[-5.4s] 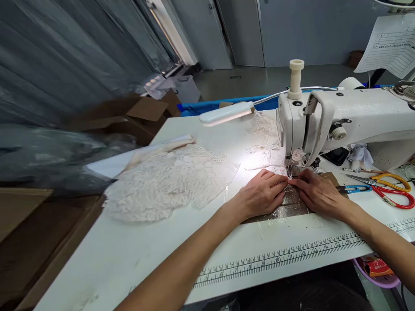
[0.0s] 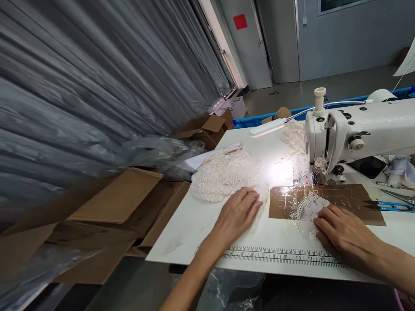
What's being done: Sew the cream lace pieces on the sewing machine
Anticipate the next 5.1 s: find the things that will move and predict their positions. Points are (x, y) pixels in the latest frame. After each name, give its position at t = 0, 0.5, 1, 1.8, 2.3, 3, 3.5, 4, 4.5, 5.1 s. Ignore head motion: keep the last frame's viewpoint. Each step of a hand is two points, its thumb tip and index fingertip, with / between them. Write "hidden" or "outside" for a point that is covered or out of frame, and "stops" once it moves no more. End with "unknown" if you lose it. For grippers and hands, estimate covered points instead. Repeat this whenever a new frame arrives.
cream lace piece: (310, 214) (314, 224) (308, 239) (306, 203) (308, 201) (310, 197) (312, 198) (312, 198) (311, 197) (308, 198)
sheer cream mesh piece: (261, 200) (311, 219) (296, 238) hidden hidden hidden hidden hidden hidden hidden
left hand: (262, 202)/(264, 200) (313, 215)/(311, 216) (299, 209)/(317, 202) (313, 203)/(317, 188) (312, 196)/(318, 193) (312, 196)/(315, 198) (313, 196)/(316, 199) (313, 198)/(314, 201) (313, 197)/(315, 199) (312, 196)/(316, 196)
right hand: (319, 226)/(318, 230) (330, 224)/(322, 214) unknown

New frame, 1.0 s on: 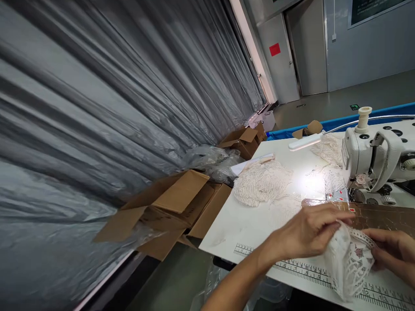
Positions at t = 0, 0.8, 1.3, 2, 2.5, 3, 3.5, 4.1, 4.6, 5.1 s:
cream lace piece: (351, 259) (343, 220) (346, 218) (347, 213) (349, 215) (350, 215) (348, 214) (345, 214) (343, 214) (345, 208)
left hand: (340, 224)/(359, 220) (351, 221)/(355, 205) (350, 213)/(358, 210) (350, 213)/(354, 215) (351, 213)/(355, 216) (351, 215)/(352, 218) (351, 214)/(354, 216) (351, 213)/(354, 214) (350, 215)/(355, 207) (347, 211)/(351, 203)

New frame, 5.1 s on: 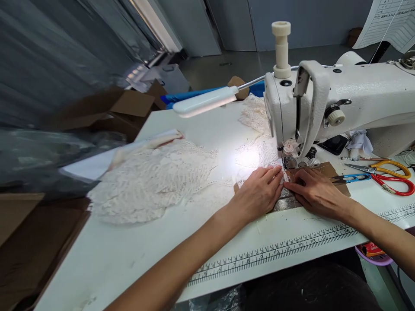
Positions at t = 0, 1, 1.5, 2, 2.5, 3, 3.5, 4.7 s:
cream lace piece: (280, 181) (278, 183) (277, 184) (278, 182) (278, 172) stops
left hand: (283, 184)/(286, 175) (281, 179)/(287, 172) (280, 181)/(287, 172) (281, 179)/(287, 172) (281, 169)/(283, 167) (279, 172)/(281, 173) (281, 168)/(281, 170) (283, 179)/(285, 179)
right hand: (294, 189)/(285, 185) (294, 186)/(283, 183) (295, 187)/(283, 183) (294, 186)/(282, 182) (296, 180)/(283, 171) (307, 167)/(305, 171) (302, 168)/(300, 173) (308, 165)/(299, 169)

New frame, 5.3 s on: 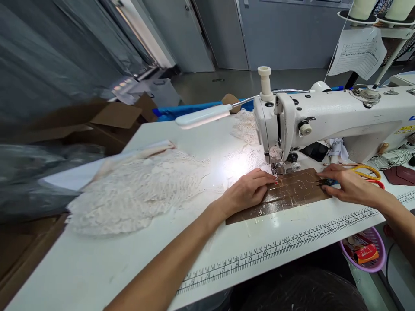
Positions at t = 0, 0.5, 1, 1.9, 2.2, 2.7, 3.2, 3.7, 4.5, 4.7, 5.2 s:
blue thread snips: (327, 182) (292, 185) (280, 173) (278, 174) (292, 181) (314, 161) (314, 161) (314, 161) (313, 162) (312, 161) (312, 175)
left hand: (268, 182)/(278, 184) (273, 175)/(268, 167) (270, 174)/(265, 166) (268, 174)/(265, 163) (268, 182)/(268, 174) (273, 177)/(270, 176) (273, 177)/(271, 182) (273, 184)/(273, 184) (265, 186)/(269, 192) (266, 184)/(278, 187) (274, 175)/(268, 170)
right hand: (323, 180)/(315, 175) (288, 188)/(287, 186) (276, 173)/(282, 174) (272, 174)/(274, 173) (282, 181)/(286, 180) (289, 167)/(290, 172) (284, 176)/(281, 177) (285, 179)/(275, 177) (305, 162)/(297, 158) (313, 164)/(311, 161) (308, 178)/(307, 177)

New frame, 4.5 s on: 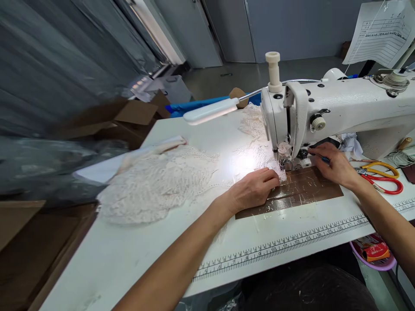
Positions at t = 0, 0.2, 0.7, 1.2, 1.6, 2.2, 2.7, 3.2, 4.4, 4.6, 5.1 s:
cream lace piece: (275, 171) (275, 170) (269, 169) (266, 173) (266, 173) (267, 173) (270, 178) (276, 179) (278, 178) (277, 176) (278, 174)
blue thread snips: (324, 158) (321, 157) (322, 172) (293, 172) (283, 168) (283, 166) (303, 164) (327, 162) stops
left hand: (273, 182)/(277, 188) (274, 181)/(286, 184) (282, 171)/(276, 166) (278, 169)/(273, 163) (277, 171)/(273, 162) (277, 170)/(272, 161) (271, 169)/(271, 169) (280, 172)/(278, 175) (279, 176)/(281, 177) stops
right hand: (315, 158)/(306, 154) (322, 160)/(320, 157) (317, 175)/(317, 174) (287, 175)/(290, 174) (282, 172)/(289, 169) (280, 168)/(286, 171) (308, 161)/(309, 160) (298, 164)/(297, 168) (294, 174)/(284, 173) (301, 168)/(293, 170) (300, 170)/(291, 168)

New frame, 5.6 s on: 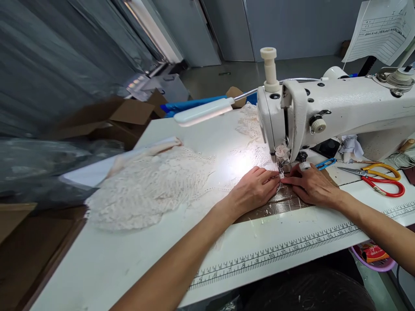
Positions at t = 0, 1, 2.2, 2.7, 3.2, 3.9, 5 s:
cream lace piece: (275, 178) (271, 176) (266, 166) (261, 158) (256, 150) (249, 163) (249, 163)
cream lace piece: hidden hidden hidden hidden hidden (242, 202) (279, 233)
left hand: (278, 181)/(277, 184) (278, 183)/(277, 180) (264, 169)/(271, 167) unknown
right hand: (290, 184)/(280, 181) (290, 183)/(281, 177) (299, 171)/(297, 174) (295, 180)/(292, 182) (295, 178)/(294, 181) (295, 179)/(293, 182) (286, 219)/(268, 195)

